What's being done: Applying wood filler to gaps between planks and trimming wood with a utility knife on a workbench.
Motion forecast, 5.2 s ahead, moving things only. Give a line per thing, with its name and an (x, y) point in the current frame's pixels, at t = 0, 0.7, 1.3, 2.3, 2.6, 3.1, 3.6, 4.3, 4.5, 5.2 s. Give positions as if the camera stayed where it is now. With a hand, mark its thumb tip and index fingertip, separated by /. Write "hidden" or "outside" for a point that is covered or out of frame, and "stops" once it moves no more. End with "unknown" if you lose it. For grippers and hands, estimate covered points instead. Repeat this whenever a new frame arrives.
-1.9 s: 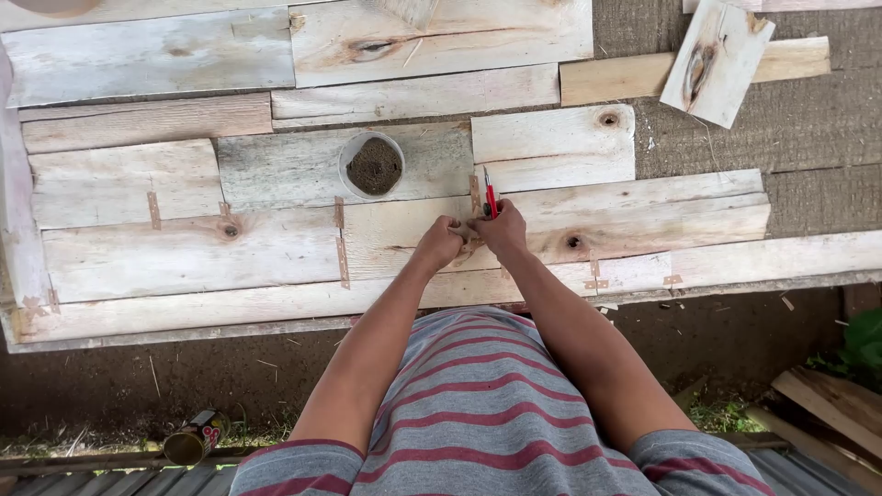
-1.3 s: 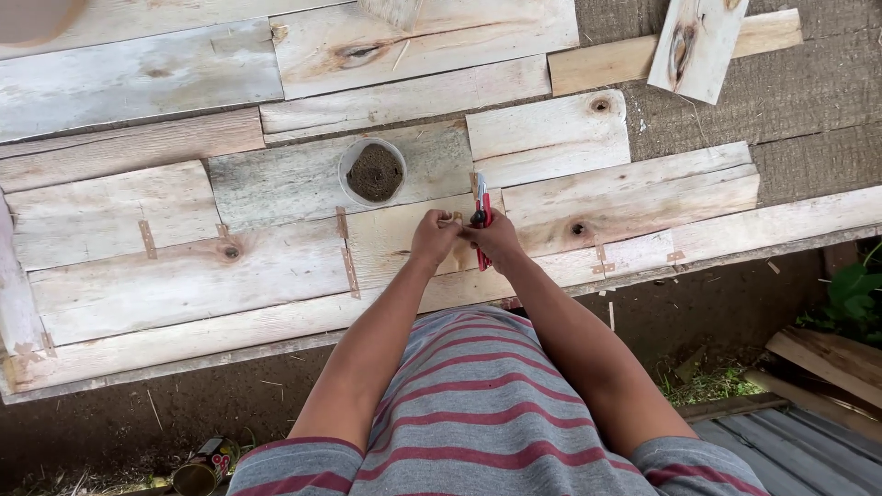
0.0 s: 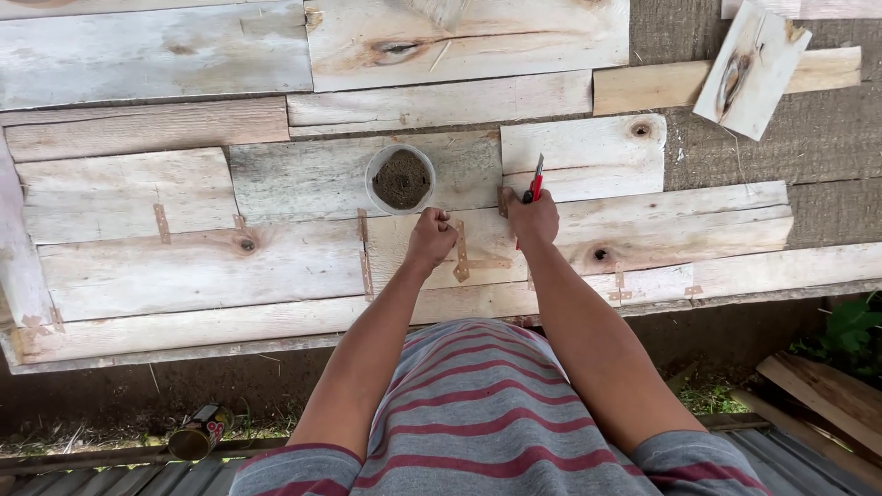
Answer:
red utility knife: (535, 186) (480, 214) (457, 268) stops
strip of brown perforated paper tape: (460, 248) (451, 259) (435, 239) (420, 230) (414, 205) (422, 180) (415, 175) (424, 181) (431, 189) (527, 254)
left hand: (447, 232)/(446, 221) (440, 241)/(440, 226) (424, 221)/(415, 209) (391, 182)/(379, 172) (379, 171)/(367, 160) (414, 216)/(407, 218) (430, 231)/(423, 179) (432, 227)/(421, 169) (435, 228)/(423, 170) (493, 234)/(498, 209)
right hand: (502, 192)/(526, 202) (475, 235)/(491, 226) (447, 235)/(439, 236) (413, 217)/(429, 205) (424, 217)/(426, 225) (433, 205)/(443, 213) (430, 203)/(440, 211) (432, 199)/(441, 206) (443, 204)/(451, 214) (527, 250)/(523, 258)

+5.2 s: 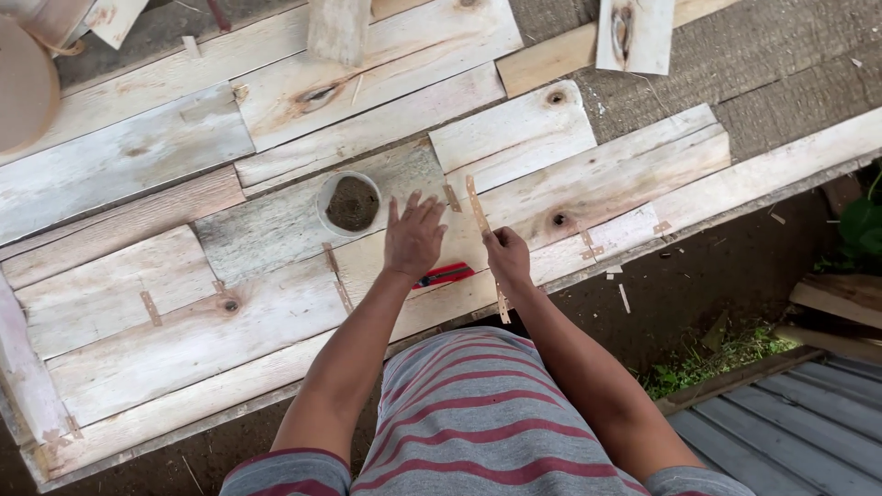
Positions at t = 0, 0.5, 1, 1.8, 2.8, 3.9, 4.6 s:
left hand: (447, 227)/(444, 203) (476, 247)/(482, 206) (459, 235)/(465, 197) (458, 223)/(466, 190) (491, 222)/(480, 194) (499, 250)/(482, 199) (490, 228)/(478, 186)
right hand: (485, 233)/(485, 242) (496, 237)/(497, 245) (492, 230)/(492, 239) (492, 233)/(492, 241) (495, 239)/(497, 248) (497, 243)/(499, 252) (496, 244)/(501, 255)

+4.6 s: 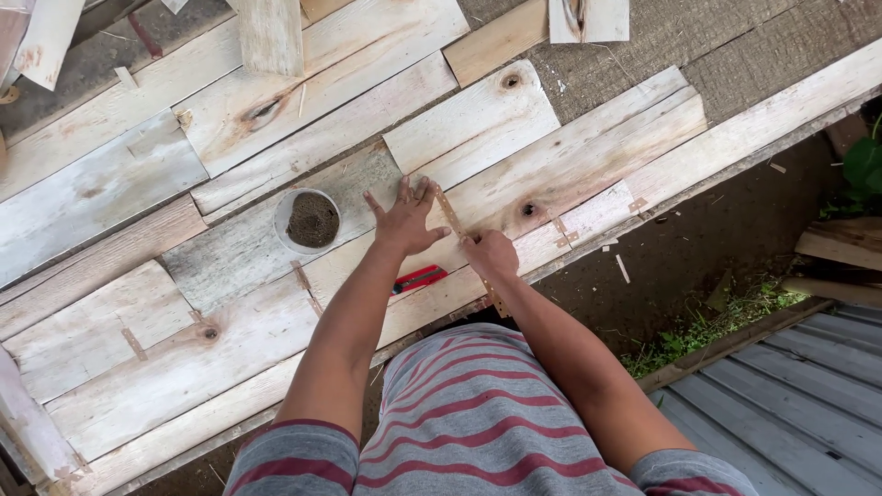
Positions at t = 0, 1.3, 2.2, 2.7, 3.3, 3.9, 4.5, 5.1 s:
red utility knife: (418, 280) (418, 280) (357, 298) (457, 222) (477, 224) (471, 229) (479, 222) (471, 221)
left hand: (450, 227)/(434, 184) (461, 255)/(458, 224) (448, 311)/(444, 314) (465, 252)/(448, 253) (451, 247)/(442, 243) (460, 242)/(462, 245) stops
right hand: (459, 241)/(468, 251) (466, 240)/(477, 257) (389, 284)/(382, 273) (470, 227)/(482, 216) (483, 235)/(490, 221) (482, 240)/(488, 229) (497, 234)/(499, 224) (490, 233)/(494, 223)

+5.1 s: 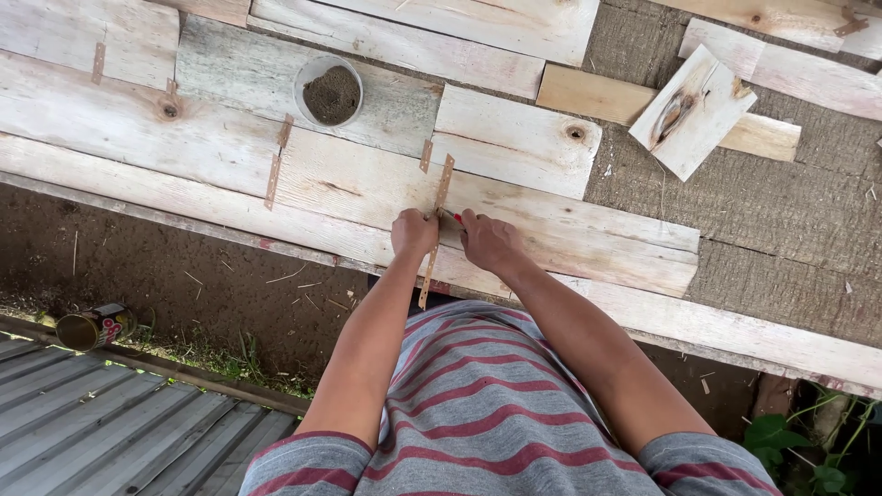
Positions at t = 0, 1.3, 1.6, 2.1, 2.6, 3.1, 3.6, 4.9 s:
red utility knife: (456, 218) (461, 221) (458, 217) (385, 210) (397, 248) stops
strip of brown perforated paper tape: (436, 231) (438, 217) (397, 197) (351, 180) (336, 196) (337, 189) (337, 182) (337, 182)
left hand: (436, 222)/(430, 227) (429, 224)/(424, 230) (401, 202)/(397, 206) (345, 168)/(336, 173) (311, 126)/(299, 128) (384, 178)/(384, 161) (433, 219)/(443, 198) (427, 195)/(445, 190)
right hand: (461, 235)/(471, 230) (462, 238)/(472, 232) (452, 231)/(462, 220) (364, 206)/(370, 181) (301, 127)/(333, 110) (402, 174)/(413, 149) (438, 223)/(464, 203) (422, 218)/(438, 196)

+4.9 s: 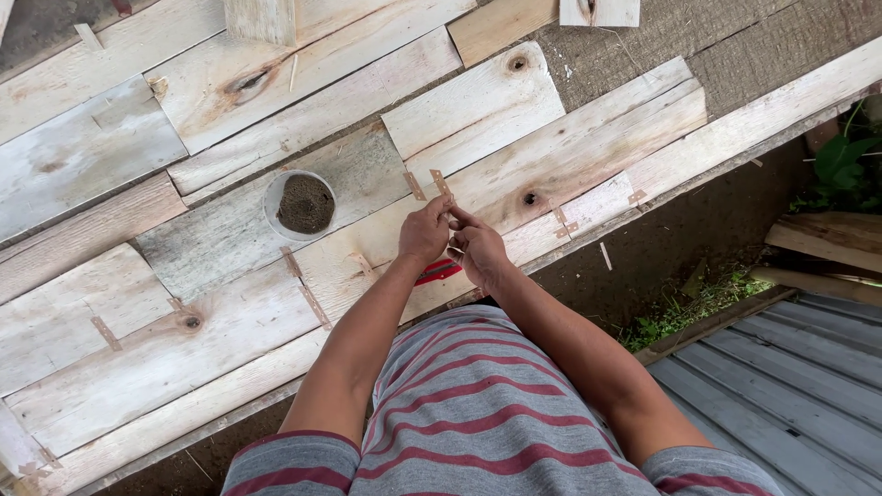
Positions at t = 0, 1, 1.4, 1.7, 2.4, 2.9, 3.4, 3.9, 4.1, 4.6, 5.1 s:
left hand: (442, 217)/(452, 200) (444, 226)/(459, 201) (447, 236)/(464, 214) (437, 236)/(442, 208) (439, 226)/(435, 188) (432, 208)/(435, 195) (403, 240)/(411, 231) (367, 255)/(374, 243) (360, 250)/(366, 240) (308, 254)/(311, 257) (305, 233)/(307, 245)
right hand: (456, 238)/(452, 210) (455, 240)/(451, 217) (470, 215)/(477, 211) (458, 216)/(474, 208) (465, 215)/(479, 203) (453, 200)/(458, 193) (409, 234)/(408, 226) (370, 247)/(375, 239) (357, 245)/(363, 240) (352, 240)/(370, 241) (368, 256)/(376, 250)

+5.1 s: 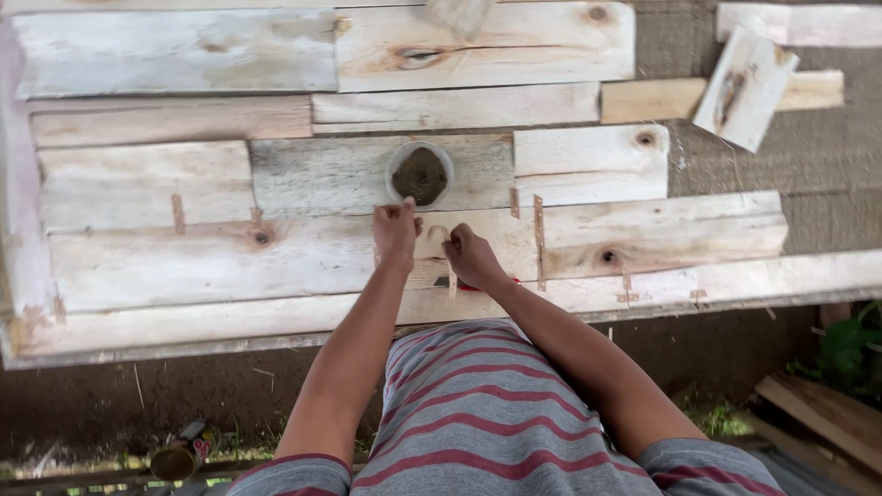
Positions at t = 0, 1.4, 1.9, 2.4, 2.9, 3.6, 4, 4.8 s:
clear plastic cup with brown contents: (419, 174) (638, 212) (662, 207) stops
strip of brown perforated paper tape: (445, 248) (689, 242) (728, 224) (731, 225) (670, 217) (659, 200) (656, 196) (698, 228)
left hand: (409, 199)/(401, 210) (608, 231)/(599, 237) (672, 267)/(677, 237) (649, 268)/(660, 238) (667, 254)/(666, 255) (637, 230)/(669, 196) (657, 228)/(657, 192) (656, 230)/(647, 189)
right hand: (446, 244)/(453, 242) (684, 239)/(682, 241) (723, 227)/(728, 219) (730, 227)/(728, 225) (675, 222)/(669, 224) (661, 208)/(669, 197) stops

